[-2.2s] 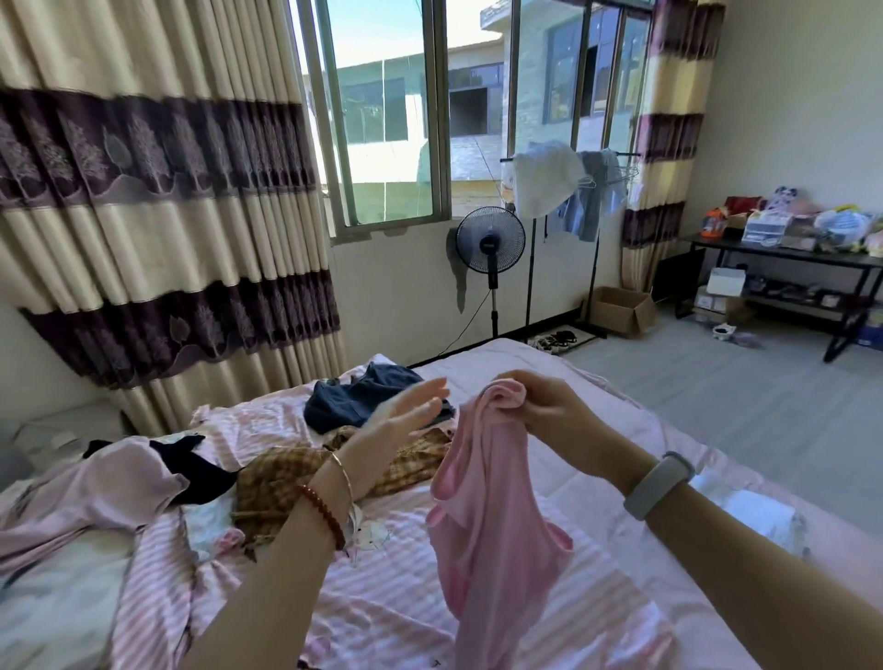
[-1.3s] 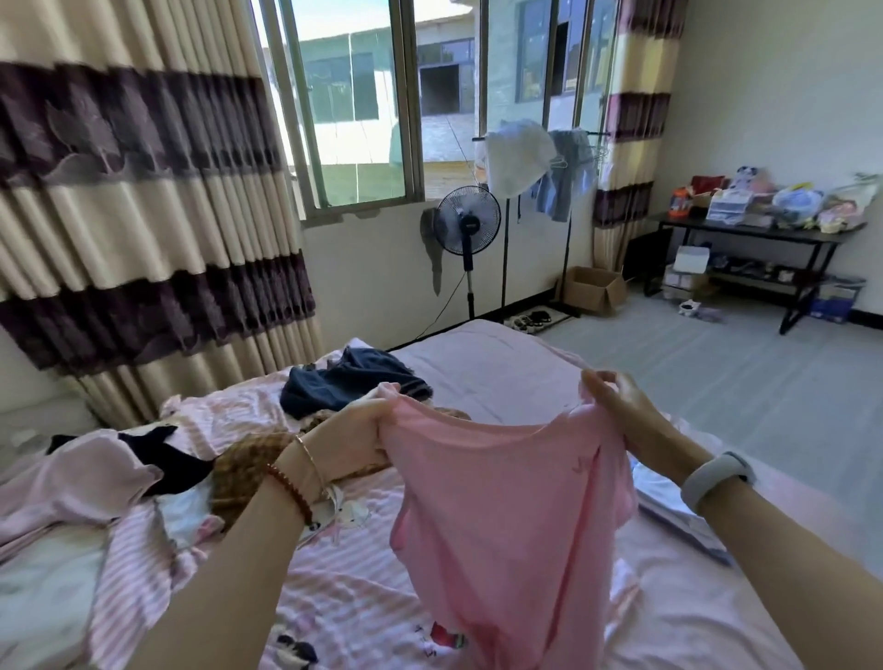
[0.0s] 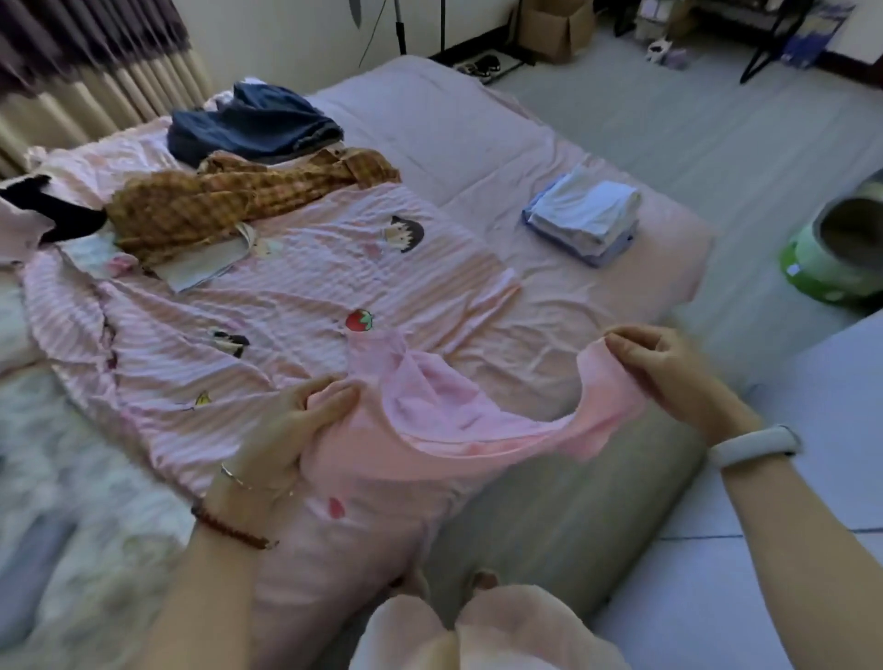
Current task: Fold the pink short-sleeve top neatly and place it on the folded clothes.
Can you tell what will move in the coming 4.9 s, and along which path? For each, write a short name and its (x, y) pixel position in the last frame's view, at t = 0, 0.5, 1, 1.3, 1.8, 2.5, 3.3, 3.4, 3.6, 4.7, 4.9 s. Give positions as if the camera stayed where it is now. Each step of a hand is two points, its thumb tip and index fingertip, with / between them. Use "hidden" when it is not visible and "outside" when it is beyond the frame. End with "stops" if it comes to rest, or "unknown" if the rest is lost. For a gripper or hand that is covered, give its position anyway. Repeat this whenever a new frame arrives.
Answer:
pink sleeveless top: (441, 442) (434, 359) (361, 245) (359, 266) (365, 281) (390, 277) (388, 295) (389, 297) (388, 299) (398, 297) (395, 286)
left hand: (357, 393)/(370, 392) (285, 245)/(297, 251) (245, 124)/(251, 130) (274, 175)/(255, 167) (339, 370)/(325, 376) (319, 383)/(325, 391) (358, 432)/(361, 434) (352, 436)/(353, 437) (348, 450)/(350, 454) (440, 416)/(434, 405) (436, 382)/(431, 383)
right hand: (600, 342)/(586, 347) (563, 206)/(548, 209) (420, 95)/(416, 110) (390, 161)/(400, 148) (454, 332)/(462, 330) (528, 307)/(525, 308) (478, 382)/(449, 373) (484, 383)/(455, 375) (488, 380)/(458, 375) (553, 344)/(551, 341) (532, 331)/(530, 319)

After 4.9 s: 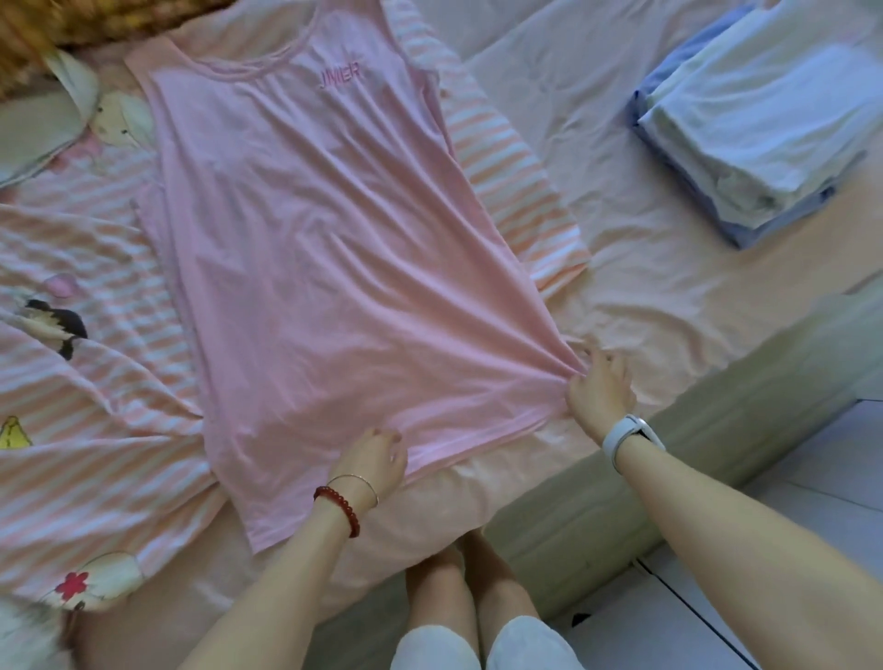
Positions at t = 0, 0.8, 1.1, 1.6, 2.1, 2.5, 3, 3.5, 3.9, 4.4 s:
pink sleeveless top: (345, 269) (333, 221) (330, 176) (319, 171) (299, 147) (254, 115) (311, 301) (369, 369) (375, 365) (359, 360)
left hand: (402, 442)/(399, 428) (397, 213)/(370, 154) (392, 144)/(370, 94) (144, 54)/(140, 42) (161, 52)/(157, 60) (112, 9)/(123, 68) (242, 354)/(245, 354) (305, 535)/(317, 523) (315, 494)/(309, 470) (211, 303)/(176, 298)
right hand: (585, 378)/(588, 345) (470, 76)/(467, 92) (439, 33)/(443, 19) outside outside outside (464, 251)/(468, 254) (567, 447)/(535, 443) (531, 445)/(508, 424) (467, 230)/(494, 214)

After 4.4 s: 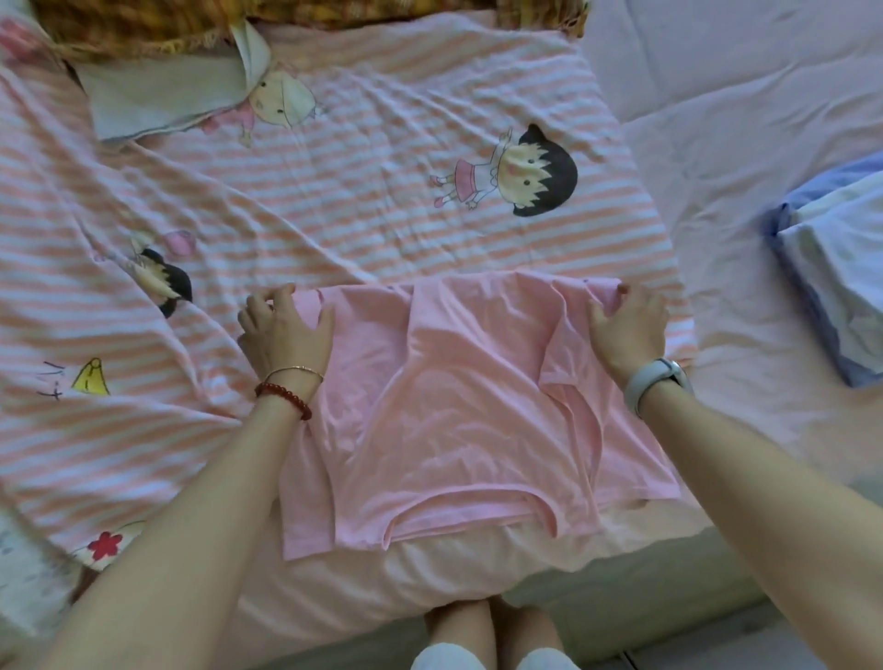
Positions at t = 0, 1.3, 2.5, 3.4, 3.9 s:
pink sleeveless top: (469, 407) (457, 388) (457, 386) (496, 384) (500, 380)
left hand: (324, 302)/(289, 287) (260, 292)/(265, 292) (431, 305)/(429, 278) (624, 270)/(623, 278) (619, 265)/(624, 270)
right hand: (592, 298)/(620, 288) (435, 312)/(424, 275) (632, 270)/(640, 270) (620, 344)/(616, 351) (590, 340)/(589, 348)

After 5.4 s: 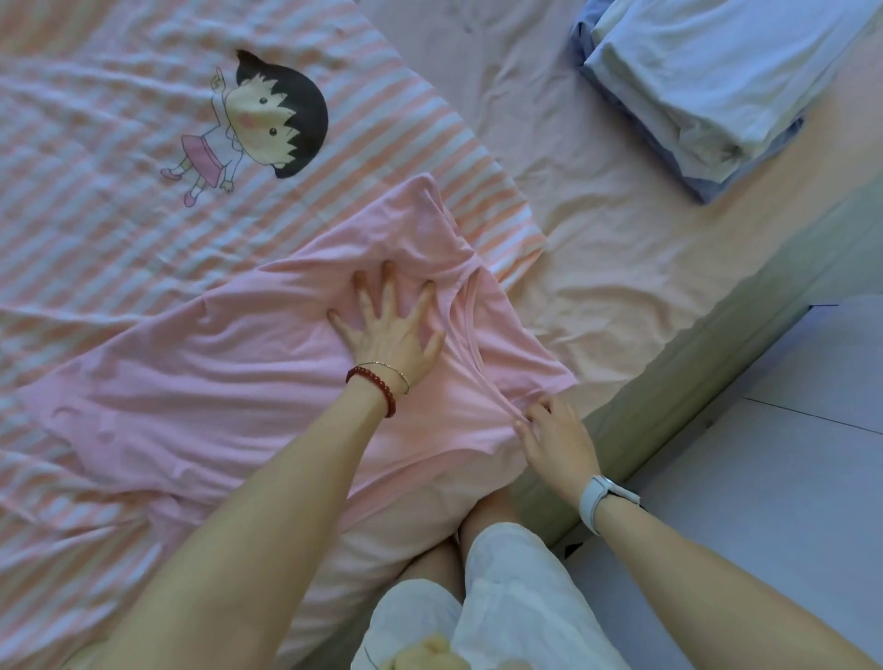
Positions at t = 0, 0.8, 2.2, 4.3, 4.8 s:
pink sleeveless top: (324, 373) (322, 391) (278, 350) (331, 319) (369, 288)
left hand: (441, 327)/(432, 278) (97, 364)/(95, 337) (14, 365)/outside unknown
right hand: (520, 419)/(527, 420) (396, 204)/(377, 184) (247, 246)/(221, 193) (251, 182)/(238, 188) (384, 90)/(361, 87)

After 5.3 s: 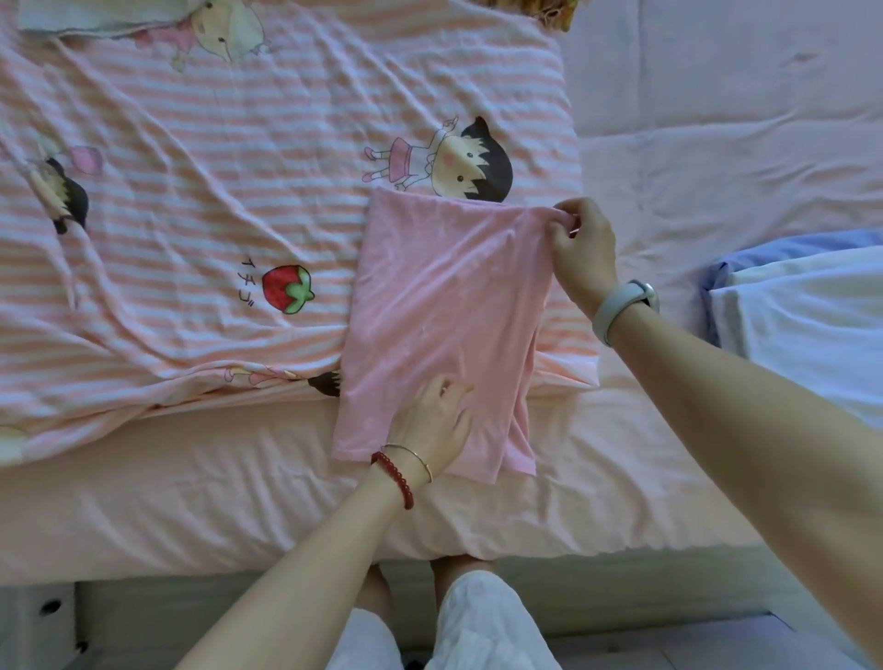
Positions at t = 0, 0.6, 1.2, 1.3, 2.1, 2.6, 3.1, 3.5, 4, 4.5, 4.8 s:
pink sleeveless top: (444, 332) (452, 324) (460, 327) (459, 328) (450, 344) (446, 320) (422, 88) (410, 182) (421, 211) (430, 222) (428, 213)
left hand: (466, 401)/(470, 374) (468, 340)/(474, 298) (463, 367)/(475, 312) (451, 374)/(463, 321) (401, 216)/(400, 178) (397, 195)/(369, 179) outside (304, 185)/(316, 194) (335, 176)/(321, 170) (310, 144)/(321, 166) (333, 139)/(330, 163)
right hand: (561, 222)/(553, 215) (546, 387)/(543, 385) (537, 437)/(539, 435) (538, 442)/(545, 431) (548, 214)/(543, 203) (526, 208)/(533, 211) outside (508, 198)/(497, 208) (518, 172)/(534, 174) (553, 157)/(552, 167) (483, 169)/(471, 142)

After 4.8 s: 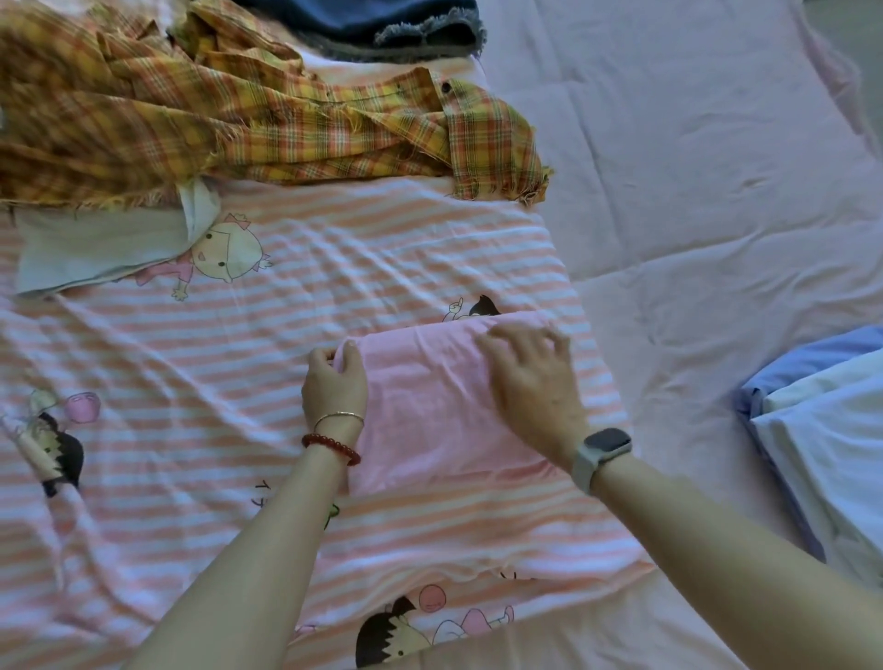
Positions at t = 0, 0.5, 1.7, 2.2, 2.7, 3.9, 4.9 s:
pink sleeveless top: (453, 403) (451, 400) (447, 403) (449, 398) (446, 402) (846, 641) outside
left hand: (343, 340)/(341, 359) (333, 349)/(346, 367) (338, 384)/(338, 406) (406, 510)/(426, 463) (370, 394)/(346, 388) (706, 576)/(671, 525) outside/(880, 455)
right hand: (506, 360)/(487, 333) (566, 338)/(568, 313) (523, 467)/(503, 433) (523, 486)/(502, 453) (528, 366)/(543, 366) outside outside

